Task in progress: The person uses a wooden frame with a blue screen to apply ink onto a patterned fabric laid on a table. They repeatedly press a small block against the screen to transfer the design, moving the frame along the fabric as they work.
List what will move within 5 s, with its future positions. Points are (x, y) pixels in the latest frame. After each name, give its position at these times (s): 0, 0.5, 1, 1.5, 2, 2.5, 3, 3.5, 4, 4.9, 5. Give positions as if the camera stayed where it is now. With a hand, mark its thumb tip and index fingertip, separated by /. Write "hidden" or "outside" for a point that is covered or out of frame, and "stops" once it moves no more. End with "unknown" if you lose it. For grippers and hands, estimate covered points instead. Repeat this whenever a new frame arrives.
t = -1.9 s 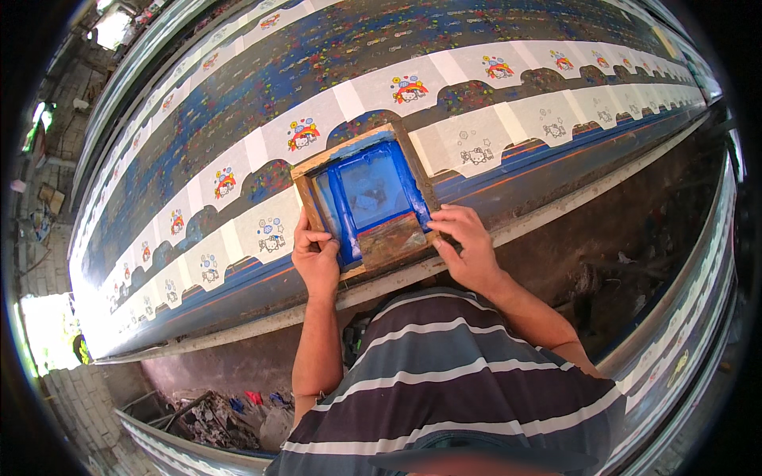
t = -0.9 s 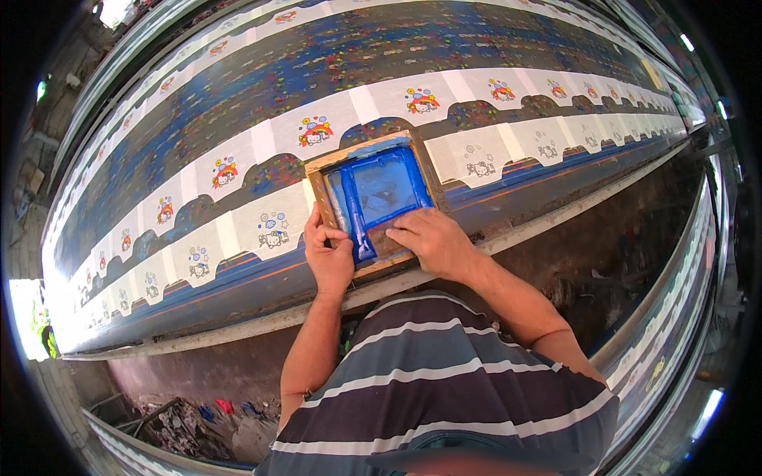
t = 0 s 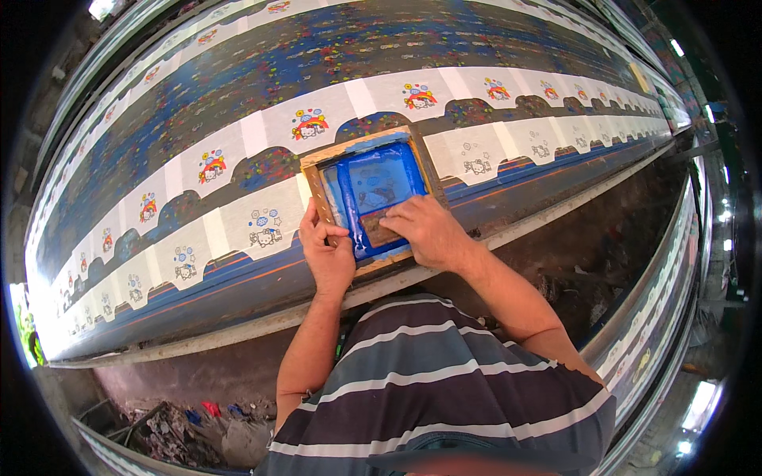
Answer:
wooden frame with blue screen: (374, 199) (378, 195) (459, 170) (468, 167) (457, 171) (463, 171) (463, 171) (464, 172) (464, 169) (533, 152) (534, 152)
small wooden squeegee block: (386, 226) (460, 216) (460, 216) (460, 216) (461, 212) (473, 218) (458, 162) (462, 167) (481, 210) (554, 184) (554, 184)
left hand: (342, 237)/(344, 234) (338, 235)/(341, 231) (419, 205)/(423, 203) (421, 208)/(424, 202) (427, 206)/(430, 202) (433, 206)/(436, 204) (433, 206)/(438, 203) (434, 206)/(442, 201) (435, 204)/(441, 196) (499, 179)/(503, 173) (499, 180)/(504, 174)
right hand: (405, 233)/(387, 222) (436, 240)/(435, 219) (510, 212)/(511, 194) (523, 209)/(525, 194) (499, 213)/(491, 202) (504, 221)/(494, 207) (485, 165)/(472, 153) (486, 169)/(471, 161) (499, 224)/(489, 209) (569, 188)/(570, 173) (571, 188)/(573, 174)

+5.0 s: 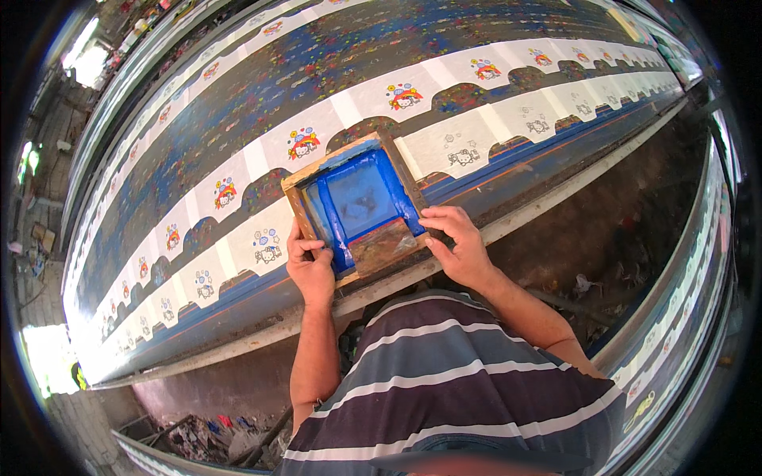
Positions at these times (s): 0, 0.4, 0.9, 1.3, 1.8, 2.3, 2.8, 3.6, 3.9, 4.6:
wooden frame with blue screen: (358, 207) (357, 208) (356, 209) (359, 208) (364, 209) (363, 207) (397, 185) (444, 165) (444, 167) (450, 165)
small wooden squeegee block: (382, 246) (376, 250) (378, 253) (387, 242) (377, 177) (404, 246) (412, 239) (412, 239) (481, 199) (483, 199)
left hand: (327, 249)/(321, 245) (328, 251)/(322, 247) (329, 252)/(325, 250) (333, 250)/(330, 250) (337, 249)/(337, 247) (336, 248)/(335, 246) (365, 229)/(364, 230) (416, 207)/(415, 203) (416, 210)/(414, 206) (422, 207)/(422, 203)
right hand: (426, 243)/(421, 224) (394, 263)/(381, 249) (392, 255)/(379, 245) (390, 247)/(374, 234) (373, 180)/(353, 177) (396, 258)/(378, 246) (465, 216)/(463, 196) (511, 211)/(508, 193) (499, 217)/(486, 205) (498, 205)/(484, 193)

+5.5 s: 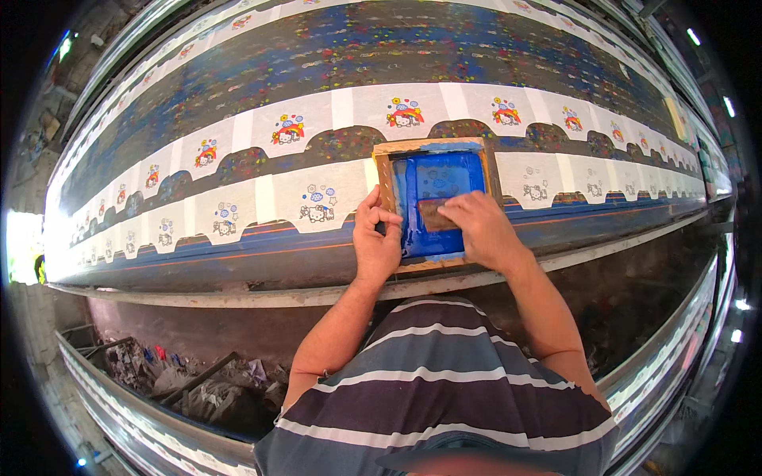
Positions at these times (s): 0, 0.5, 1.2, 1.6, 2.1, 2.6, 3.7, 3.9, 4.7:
wooden frame with blue screen: (437, 203) (430, 194) (520, 187) (510, 187) (513, 189) (516, 190) (519, 190) (526, 184) (586, 186)
small wooden squeegee block: (443, 214) (444, 241) (535, 231) (534, 232) (529, 226) (528, 217) (530, 233) (450, 234) (450, 234)
left hand: (393, 223)/(398, 219) (387, 225)/(393, 212) (473, 214)/(478, 205) (474, 214)/(479, 205) (478, 216)/(483, 208) (483, 216)/(488, 212) (485, 216)/(492, 212) (496, 213)/(504, 211) (549, 206)/(555, 202)
right hand: (462, 225)/(445, 212) (465, 257)/(466, 234) (561, 238)/(566, 222) (551, 254)/(555, 235) (546, 237)/(539, 222) (545, 227)/(537, 212) (544, 247)/(537, 231) (566, 236)/(571, 218) (613, 229)/(617, 216)

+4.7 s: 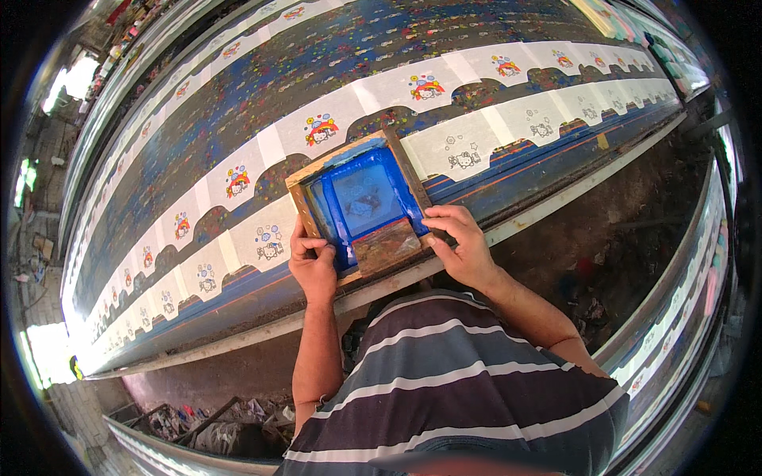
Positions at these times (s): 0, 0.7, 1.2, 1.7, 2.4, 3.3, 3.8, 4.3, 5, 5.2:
wooden frame with blue screen: (361, 205) (363, 203) (370, 206) (372, 204) (367, 205) (456, 163) (448, 167) (453, 167) stops
small wooden squeegee block: (387, 248) (378, 244) (378, 225) (363, 178) (382, 248) (483, 202) (479, 203) (480, 205) (447, 132) (456, 154)
left hand: (328, 245)/(323, 243) (332, 245)/(328, 242) (341, 240)/(337, 241) (348, 239)/(345, 241) (339, 242)/(339, 239) (417, 203)/(416, 201) (417, 206)/(417, 203) (422, 206)/(422, 203) (429, 204)/(430, 202) (431, 204)/(434, 202)
right hand: (429, 242)/(424, 223) (395, 249)/(381, 238) (400, 230)/(381, 219) (385, 176)/(363, 173) (407, 264)/(392, 244) (520, 204)/(519, 183) (500, 220)/(491, 204) (498, 209)/(482, 196) (468, 131)/(449, 126) (479, 152)/(460, 148)

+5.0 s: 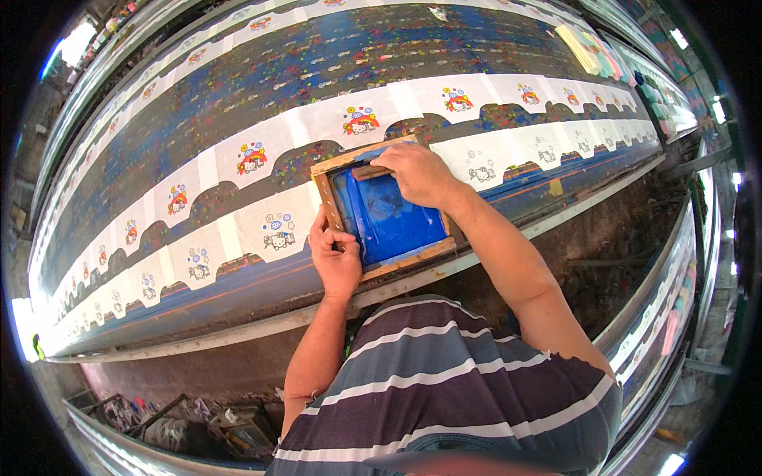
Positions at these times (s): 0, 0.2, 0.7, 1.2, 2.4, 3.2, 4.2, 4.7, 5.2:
wooden frame with blue screen: (383, 207) (383, 207) (382, 205) (431, 185) (465, 179) (466, 180) (473, 180) (476, 173) (527, 157)
small wooden squeegee block: (376, 170) (383, 193) (399, 249) (455, 228) (490, 214) (491, 207) (490, 201) (499, 212) (499, 212)
left hand: (350, 242)/(350, 241) (352, 242)/(353, 241) (350, 241)/(351, 237) (394, 223)/(397, 221) (434, 212)/(437, 209) (438, 214)/(441, 213) (446, 210)/(450, 208) (441, 207)/(448, 201) (498, 185)/(504, 181)
right hand: (397, 171)/(378, 165) (407, 194)/(387, 188) (415, 262)/(401, 248) (488, 220)/(490, 202) (502, 223)/(492, 209) (501, 217)/(490, 203) (504, 207)/(490, 197) (518, 214)/(519, 196) (564, 190)/(565, 178)

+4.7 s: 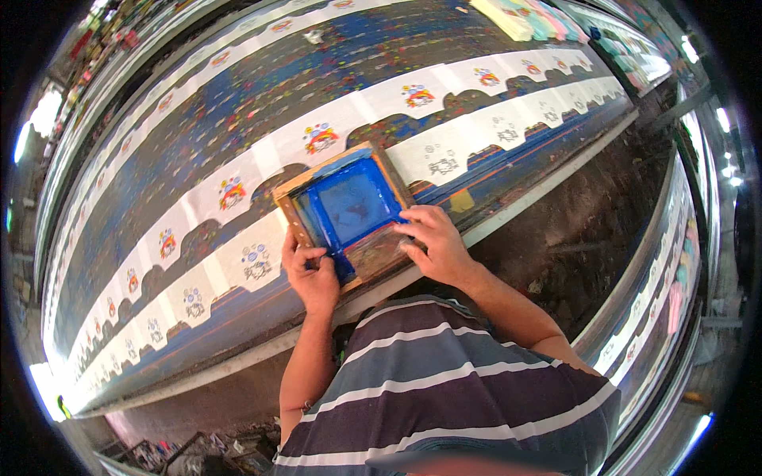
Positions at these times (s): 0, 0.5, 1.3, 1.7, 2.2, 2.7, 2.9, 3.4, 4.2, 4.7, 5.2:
wooden frame with blue screen: (348, 215) (419, 174) (424, 173) (426, 173) (434, 172) (434, 172) (436, 172) (435, 172) (461, 155) (498, 140) (487, 144)
small wooden squeegee block: (377, 253) (377, 253) (454, 204) (454, 195) (467, 203) (456, 190) (442, 162) (443, 166) (539, 159) stops
left hand: (324, 256)/(324, 252) (389, 216)/(391, 211) (399, 211)/(397, 207) (402, 211)/(402, 208) (410, 210)/(412, 209) (411, 208)/(413, 207) (413, 206)/(415, 206) (414, 209)/(416, 206) (434, 194)/(441, 188) (473, 173)/(476, 169) (469, 176)/(472, 171)
right hand: (405, 249)/(399, 230) (480, 199)/(478, 184) (474, 213)/(464, 200) (467, 200)/(453, 192) (479, 212)/(464, 202) (466, 195)/(452, 185) (453, 165)/(437, 158) (458, 169)/(441, 165) (512, 180)/(509, 162) (545, 166)/(542, 151) (547, 172)/(545, 157)

